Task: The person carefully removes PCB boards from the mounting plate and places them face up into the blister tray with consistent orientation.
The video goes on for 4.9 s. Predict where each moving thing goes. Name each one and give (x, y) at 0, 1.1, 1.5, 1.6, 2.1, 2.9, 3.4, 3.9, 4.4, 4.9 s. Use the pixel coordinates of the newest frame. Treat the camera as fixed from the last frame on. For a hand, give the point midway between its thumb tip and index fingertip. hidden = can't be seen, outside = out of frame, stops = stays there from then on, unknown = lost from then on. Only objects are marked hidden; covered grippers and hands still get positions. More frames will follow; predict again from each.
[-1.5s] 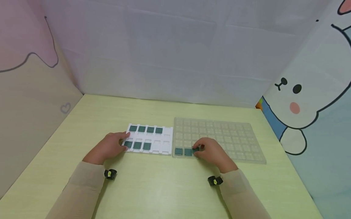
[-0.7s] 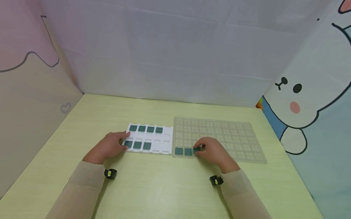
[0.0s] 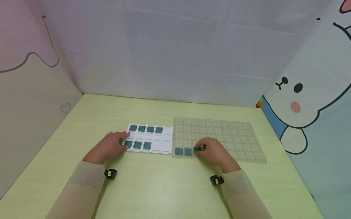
right hand: (194, 152) (195, 152) (192, 147) (191, 146) (181, 139) (166, 134) (161, 132) (158, 129) (156, 128) (155, 130)

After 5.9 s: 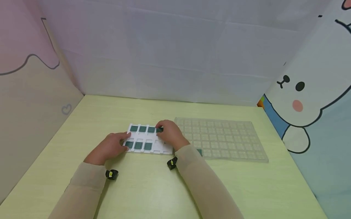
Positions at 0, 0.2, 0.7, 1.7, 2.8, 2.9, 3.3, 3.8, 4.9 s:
small square green PCB: (160, 130) (159, 129) (160, 130) (164, 130) (175, 136) (176, 136) (178, 137) (183, 138) (196, 139)
right hand: (155, 131) (156, 131) (156, 131) (160, 133) (171, 139) (172, 139) (175, 139) (180, 139) (193, 141)

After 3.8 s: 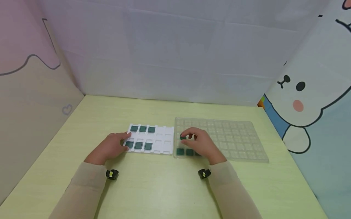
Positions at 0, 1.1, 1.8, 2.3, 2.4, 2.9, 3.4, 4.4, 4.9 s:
small square green PCB: (183, 137) (196, 139) (204, 145) (209, 149) (209, 150) stops
right hand: (180, 139) (193, 140) (200, 147) (206, 150) (206, 151) (206, 152) (205, 152) (205, 152) (203, 148)

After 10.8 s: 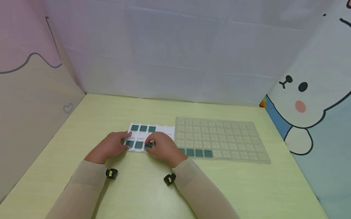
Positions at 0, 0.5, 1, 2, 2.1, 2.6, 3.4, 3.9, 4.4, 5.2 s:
small square green PCB: (149, 145) (154, 142) (163, 141) (181, 138) (183, 138) (193, 138) (203, 142) (211, 145) (215, 148) (219, 152)
right hand: (145, 147) (151, 144) (160, 144) (178, 139) (180, 139) (189, 139) (200, 143) (207, 146) (211, 149) (216, 154)

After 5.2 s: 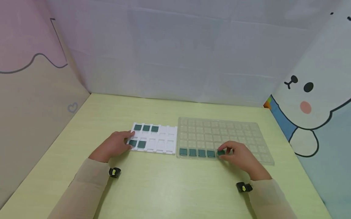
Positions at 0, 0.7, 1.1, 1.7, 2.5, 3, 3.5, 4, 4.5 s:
right hand: (218, 154) (218, 155) (219, 155) (218, 154) (212, 143) (201, 140) (188, 139) (177, 138) (166, 140)

